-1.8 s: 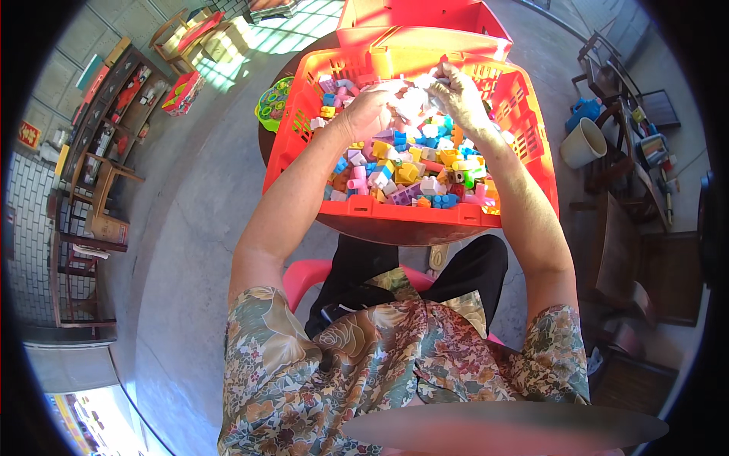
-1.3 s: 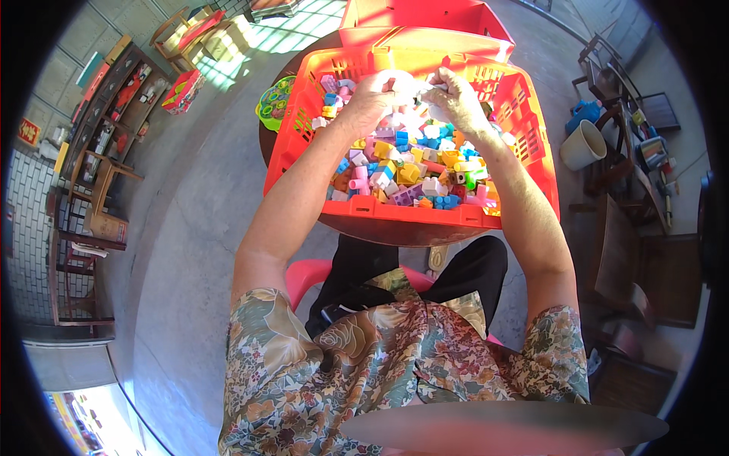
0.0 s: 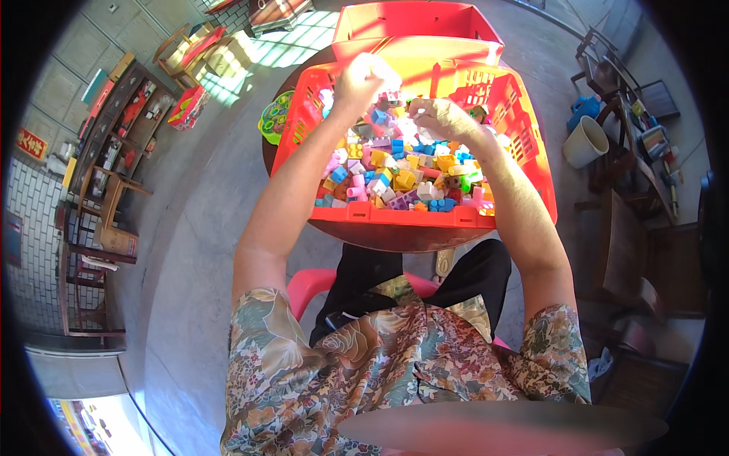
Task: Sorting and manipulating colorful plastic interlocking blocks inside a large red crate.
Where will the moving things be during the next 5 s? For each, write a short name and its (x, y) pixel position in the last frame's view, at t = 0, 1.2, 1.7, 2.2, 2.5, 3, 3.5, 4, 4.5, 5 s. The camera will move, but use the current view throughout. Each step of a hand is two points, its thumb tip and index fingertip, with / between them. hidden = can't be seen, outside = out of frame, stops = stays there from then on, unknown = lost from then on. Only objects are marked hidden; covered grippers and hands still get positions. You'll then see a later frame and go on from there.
crumpled white wipe: (419, 111) (421, 113) (414, 112) (434, 85) (423, 85) (434, 89) (428, 87) (434, 87) (421, 91) (429, 86)
small white block: hidden hidden hidden hidden hidden (419, 107) (409, 100) (421, 110) (405, 103) (411, 100)
left hand: (387, 74)/(383, 66) (340, 188)/(350, 165) (378, 183)/(374, 160) (416, 108)/(416, 105) (411, 111)/(414, 110) (419, 117)/(419, 109) (422, 109)/(418, 98) (426, 116)/(417, 103) (418, 113)/(415, 98) (414, 101)/(416, 95)
right hand: (419, 122)/(414, 115) (418, 122)/(413, 113) (415, 120)/(411, 112) (430, 92)/(426, 74) (423, 92)/(418, 88) (430, 86)/(430, 90) (423, 92)/(423, 88) (430, 83)/(429, 87) (413, 95)/(416, 95) (420, 93)/(422, 86)

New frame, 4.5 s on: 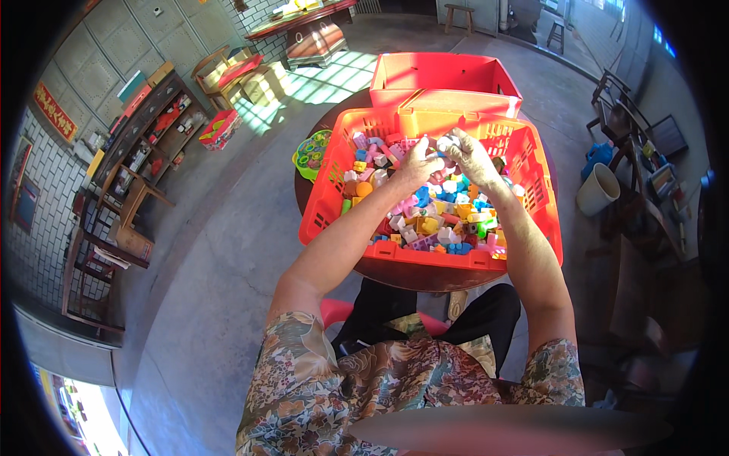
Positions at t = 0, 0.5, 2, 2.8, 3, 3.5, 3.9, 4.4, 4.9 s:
small white block: (433, 154) (439, 151) (437, 150) (447, 160) (452, 164) (449, 163) (441, 155) (447, 161) (451, 159)
right hand: (441, 147)/(443, 147) (447, 145)/(449, 139) (447, 144)/(452, 137) (453, 135)/(456, 140) (453, 138)/(453, 146) (450, 136)/(455, 138) (449, 138)/(453, 136) (452, 137)/(455, 138) (454, 138)/(450, 141)

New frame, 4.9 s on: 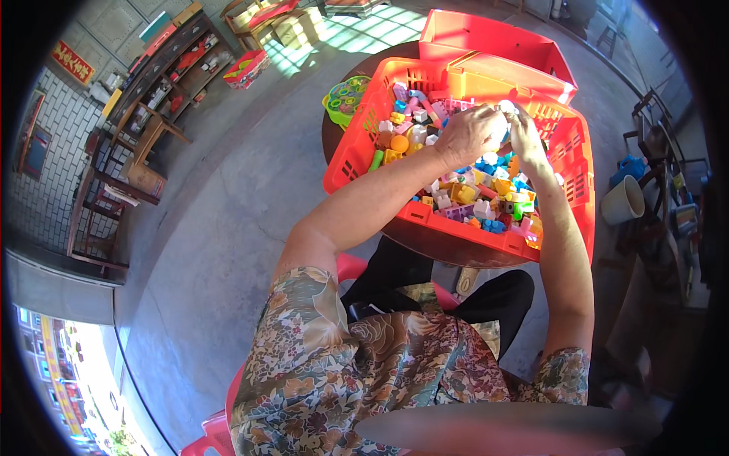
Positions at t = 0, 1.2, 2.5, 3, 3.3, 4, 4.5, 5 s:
crumpled white wipe: (507, 109) (509, 117) (512, 121) (519, 113) (508, 110) (516, 105) (520, 108) (494, 143)
small blue block: hidden hidden hidden (510, 111) (507, 114) (499, 122) (482, 128) hidden
left hand: (499, 137)/(498, 123) (508, 142)/(499, 127) (508, 161)/(503, 121) (506, 115)/(504, 96) (488, 98)/(486, 109) (497, 107)/(507, 115) (492, 116)/(498, 120) (490, 96)/(492, 100)
right hand: (505, 107)/(498, 110) (507, 111)/(506, 111) (511, 121)/(507, 117) (521, 102)/(508, 100) (496, 119)/(500, 108) (513, 112)/(512, 100) (516, 113)/(514, 101) (491, 160)/(492, 147)

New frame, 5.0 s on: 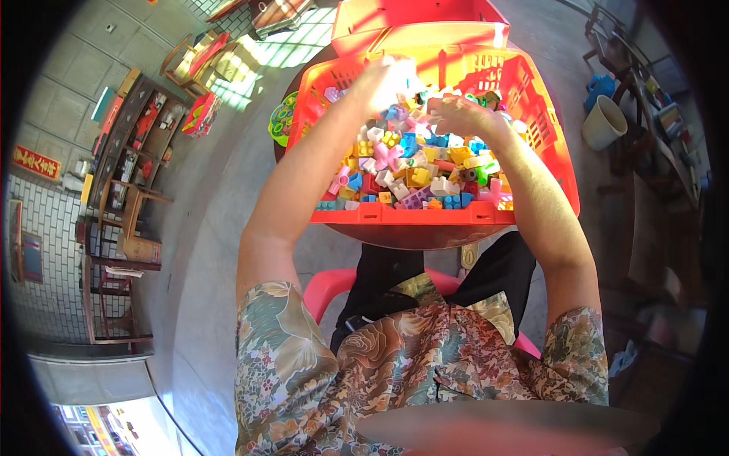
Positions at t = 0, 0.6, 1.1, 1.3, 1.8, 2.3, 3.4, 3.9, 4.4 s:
crumpled white wipe: (434, 112) (402, 116) (425, 124) (428, 123) (412, 76) (426, 101) (420, 86) (433, 71) (413, 100)
pink tube block: hidden hidden hidden hidden hidden (390, 92) (376, 68) (377, 64) (367, 72)
left hand: (411, 66)/(416, 69) (367, 80)/(371, 75) (367, 105)/(373, 95) (368, 110)/(365, 99) (383, 108)/(378, 103) (394, 98)/(393, 91) (390, 67)/(389, 70) (399, 72)/(397, 66) (381, 69)/(384, 75)
right hand: (437, 131)/(434, 116) (430, 134)/(414, 118) (438, 138)/(429, 127) (435, 136)/(428, 123) (407, 85)/(401, 76) (429, 110)/(433, 99) (412, 95)/(409, 83) (422, 75)/(417, 75) (412, 110)/(407, 98)

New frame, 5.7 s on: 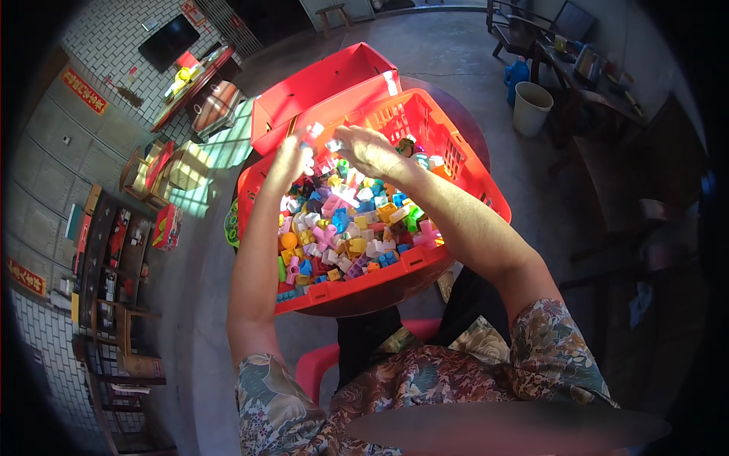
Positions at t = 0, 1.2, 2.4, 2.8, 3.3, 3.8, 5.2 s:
crumpled white wipe: (335, 145) (340, 178) (346, 156) (348, 157) (347, 166) (368, 151) (360, 162)
small gray block: hidden hidden (325, 161) (328, 160) (340, 169) hidden hidden
left hand: (318, 145)/(320, 134) (347, 198)/(350, 191) (330, 170)/(333, 152) (329, 167)/(325, 151) (344, 180)/(342, 168) (334, 178)/(337, 181) (347, 206)/(341, 199)
right hand: (343, 152)/(346, 143) (338, 189)/(356, 185) (351, 163)/(337, 150) (351, 162)/(342, 150) (347, 173)/(348, 163) (369, 160)/(365, 152) (363, 163)/(352, 153)

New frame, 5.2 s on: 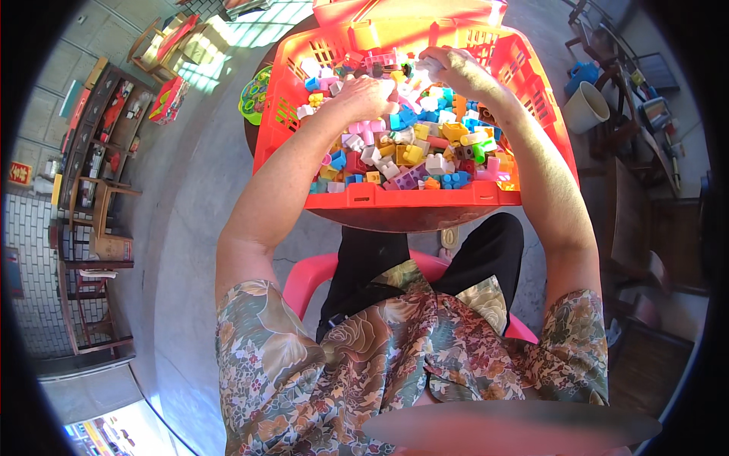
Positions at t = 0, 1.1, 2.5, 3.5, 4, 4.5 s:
crumpled white wipe: (429, 66) (412, 51) (421, 43) (423, 54) (421, 63) (422, 40)
pinkish white studded block: hidden (401, 67) (404, 69) (398, 44) (381, 35) hidden
left hand: (394, 107)/(387, 98) (409, 78)/(401, 49) (407, 65)/(417, 54) (398, 50)/(399, 31) (390, 32)/(382, 21) (413, 65)/(409, 60)
right hand: (433, 68)/(423, 53) (410, 56)/(406, 47) (423, 45)/(424, 37) (418, 46)/(410, 49) (427, 69)/(428, 62) (427, 42)/(431, 38)

